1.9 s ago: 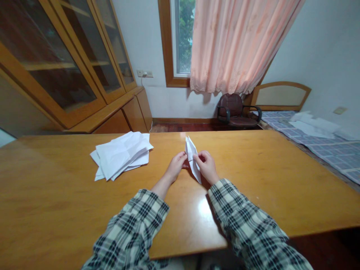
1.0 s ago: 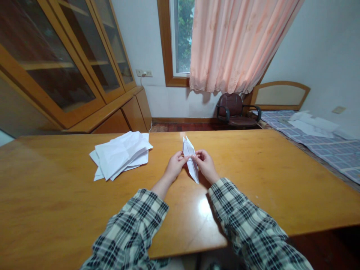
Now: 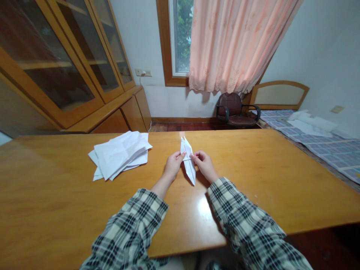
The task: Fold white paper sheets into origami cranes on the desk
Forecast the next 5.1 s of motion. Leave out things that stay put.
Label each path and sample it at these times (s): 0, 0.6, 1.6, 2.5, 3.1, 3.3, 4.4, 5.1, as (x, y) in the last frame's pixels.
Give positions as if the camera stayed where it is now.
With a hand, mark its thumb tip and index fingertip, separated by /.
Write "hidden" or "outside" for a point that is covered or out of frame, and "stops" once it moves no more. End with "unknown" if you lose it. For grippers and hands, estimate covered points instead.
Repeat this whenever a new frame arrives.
white origami paper crane: (188, 159) (188, 156) (184, 152) (185, 158) (185, 152) (185, 150) (187, 150) (188, 151)
right hand: (191, 155)/(193, 158) (192, 154)/(194, 158) (185, 163)/(186, 158) (191, 159)/(185, 157) (190, 158)/(187, 157) (191, 157)/(189, 158) (193, 155)/(194, 157) (192, 155)/(193, 154)

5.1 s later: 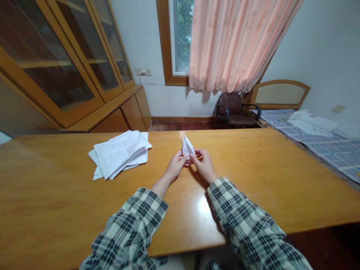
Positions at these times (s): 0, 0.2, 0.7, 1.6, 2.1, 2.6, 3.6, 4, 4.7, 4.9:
left hand: (191, 155)/(189, 154) (191, 155)/(189, 155) (191, 156)/(189, 154) (188, 153)/(188, 153) (188, 155)/(183, 152) (188, 153)/(187, 154) (189, 154)/(189, 155) (189, 154)/(189, 155) (188, 155)/(181, 152) (188, 155)/(184, 150)

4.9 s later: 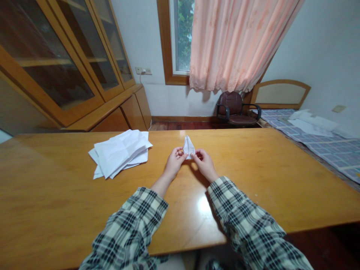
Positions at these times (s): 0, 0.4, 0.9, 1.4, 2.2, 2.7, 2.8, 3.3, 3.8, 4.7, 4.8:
white origami paper crane: (189, 149) (189, 150) (187, 150) (188, 151) (195, 158) (197, 158) (197, 158) (194, 157) (192, 164) (195, 165) (195, 165)
left hand: (189, 154)/(184, 150) (189, 155)/(189, 154) (191, 155)/(188, 154) (191, 156)/(187, 155) (196, 164)/(195, 163) (197, 164)/(196, 167) (197, 164)/(196, 167) (188, 153)/(188, 152) (187, 155)/(187, 149) (189, 159)/(188, 154) (188, 159)/(187, 155)
right hand: (192, 154)/(193, 156) (191, 155)/(193, 157) (191, 155)/(192, 157) (191, 156)/(193, 158) (197, 150)/(196, 153) (202, 147)/(200, 152) (200, 148)/(199, 152) (192, 153)/(192, 155) (188, 159)/(188, 163) stops

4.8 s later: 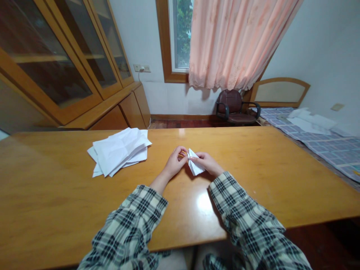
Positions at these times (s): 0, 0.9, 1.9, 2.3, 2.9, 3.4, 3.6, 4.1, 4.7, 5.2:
white origami paper crane: (195, 163) (194, 161) (197, 157) (199, 158) (196, 158) (190, 152) (188, 151) (187, 150) (188, 151) (189, 152)
left hand: (188, 157)/(187, 153) (187, 155)/(187, 156) (190, 156)/(193, 154) (189, 155)/(189, 154) (191, 156)/(192, 158) (185, 150)/(186, 153) (183, 149)/(184, 153) (181, 149)/(182, 152) (183, 150)/(182, 147) (185, 152)/(184, 149)
right hand: (190, 158)/(190, 161) (190, 157)/(189, 160) (193, 152)/(192, 154) (194, 150)/(195, 154) (193, 151)/(191, 155) (191, 154)/(190, 148) (192, 153)/(194, 146) (193, 156)/(190, 155) (192, 154)/(191, 152) (194, 151)/(195, 151)

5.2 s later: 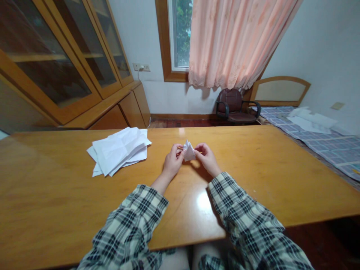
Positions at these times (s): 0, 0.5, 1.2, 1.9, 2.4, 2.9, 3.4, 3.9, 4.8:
left hand: (185, 151)/(183, 148) (183, 149)/(181, 148) (187, 152)/(188, 157) (186, 154)/(187, 153) (185, 153)/(187, 153) (183, 148)/(181, 146) (180, 145)/(180, 146) (179, 145)/(180, 146) (184, 147)/(184, 147)

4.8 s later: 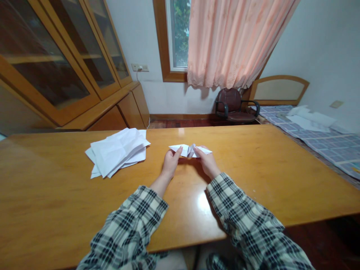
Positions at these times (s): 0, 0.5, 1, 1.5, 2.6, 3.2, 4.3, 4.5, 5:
white origami paper crane: (190, 151) (189, 152) (189, 152) (189, 152) (187, 148) (196, 144) (190, 149) stops
left hand: (183, 147)/(183, 148) (181, 146)/(183, 148) (181, 146)/(183, 148) (181, 146)/(183, 148) (181, 147)/(181, 150) (172, 144)/(174, 149) (185, 150)/(183, 147) (189, 155)/(187, 148) (188, 152)/(187, 149)
right hand: (195, 148)/(196, 151) (196, 146)/(195, 150) (196, 146)/(196, 150) (196, 146)/(196, 150) (189, 153)/(192, 148) (200, 146)/(198, 147) (194, 149)/(193, 151) stops

